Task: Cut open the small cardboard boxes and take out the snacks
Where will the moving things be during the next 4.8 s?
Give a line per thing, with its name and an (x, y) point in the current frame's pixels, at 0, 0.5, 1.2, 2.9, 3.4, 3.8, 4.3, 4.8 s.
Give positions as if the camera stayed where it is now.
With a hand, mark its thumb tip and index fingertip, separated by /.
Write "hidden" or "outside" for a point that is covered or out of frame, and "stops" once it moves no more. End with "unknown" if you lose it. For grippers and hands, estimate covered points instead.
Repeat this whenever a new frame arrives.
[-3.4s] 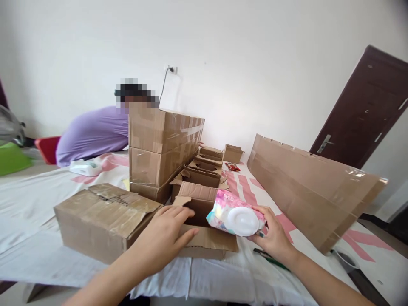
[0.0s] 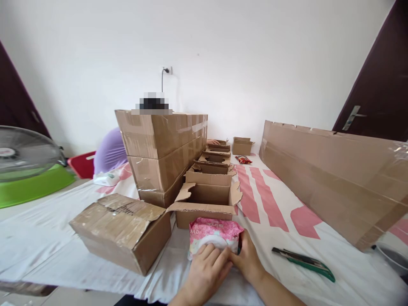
pink wet wipes pack: (214, 237) (207, 211) (205, 196) stops
small open cardboard box: (206, 201) (201, 188) (205, 177) stops
small taped cardboard box: (122, 230) (122, 230) (122, 230) (223, 245) stops
green utility knife: (304, 263) (304, 263) (304, 263) (304, 263) (304, 263) (304, 263) (298, 263) (247, 226)
left hand: (226, 258)/(228, 250) (209, 223)/(217, 215) (206, 223)/(204, 208) (200, 224)/(184, 233) (187, 226)/(193, 213) (188, 228)/(195, 215) stops
right hand: (223, 249)/(233, 232) (232, 242)/(234, 229) (231, 247)/(229, 238) (254, 223)/(248, 228) unknown

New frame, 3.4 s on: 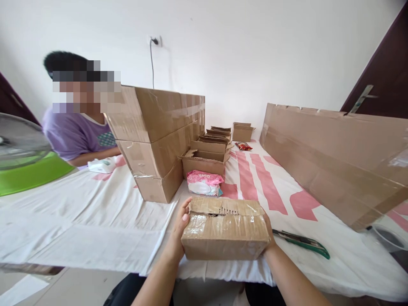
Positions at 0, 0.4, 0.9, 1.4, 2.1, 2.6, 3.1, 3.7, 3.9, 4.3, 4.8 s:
green utility knife: (302, 242) (302, 242) (295, 243) (248, 213) (258, 205) (270, 207) (276, 207) (293, 207) (289, 208) (288, 230) (291, 242)

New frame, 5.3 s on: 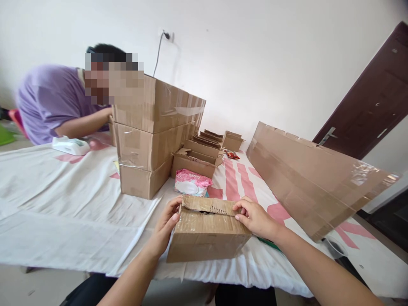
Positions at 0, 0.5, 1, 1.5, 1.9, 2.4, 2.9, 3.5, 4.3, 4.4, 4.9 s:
right hand: (239, 217)/(234, 212) (239, 217)/(233, 213) (239, 217)/(234, 214) (239, 216)/(235, 217) (239, 217)/(236, 217) (211, 207)/(208, 203) (197, 214)/(196, 207) (203, 192)/(203, 186) (195, 190)/(197, 189) (193, 189)/(195, 188) (204, 208)/(201, 209)

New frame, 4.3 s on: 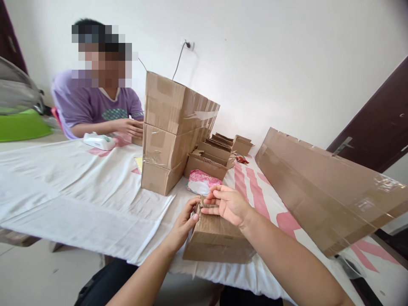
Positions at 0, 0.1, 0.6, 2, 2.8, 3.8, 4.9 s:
right hand: (212, 190)/(214, 189) (211, 189)/(213, 188) (219, 209)/(216, 209) (215, 208)/(211, 214) (211, 207)/(208, 204) (221, 188)/(219, 190) (220, 195)/(221, 197)

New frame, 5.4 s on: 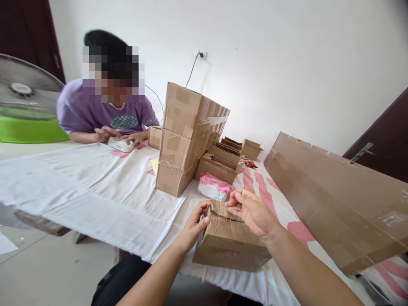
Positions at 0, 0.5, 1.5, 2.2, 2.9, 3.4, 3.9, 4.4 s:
right hand: (236, 191)/(235, 198) (234, 195)/(235, 200) (228, 209)/(220, 214) (224, 211)/(220, 214) (224, 207)/(223, 212) (226, 204)/(224, 207) (228, 200)/(227, 202) (226, 211)/(225, 204)

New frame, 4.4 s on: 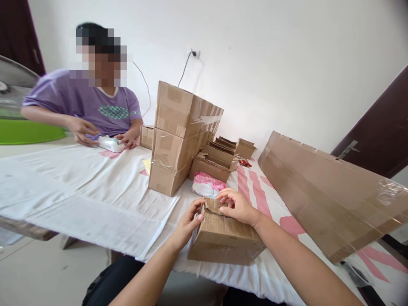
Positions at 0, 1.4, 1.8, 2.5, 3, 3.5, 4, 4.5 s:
small taped cardboard box: (225, 232) (229, 232) (230, 232) (225, 230) (226, 231) (228, 233) (230, 229) (232, 226)
left hand: (202, 214)/(205, 202) (203, 214)/(206, 202) (206, 221)/(211, 223) (207, 221)/(210, 230) (208, 221)/(212, 229) (210, 231)/(215, 225) (220, 242)/(212, 204) (217, 251)/(204, 197)
right hand: (219, 207)/(218, 201) (305, 301)/outside (291, 248)/(288, 250) (243, 210)/(242, 217) (243, 215)/(238, 208) (234, 267)/(240, 261) (245, 222)/(241, 213) (242, 228)/(242, 227)

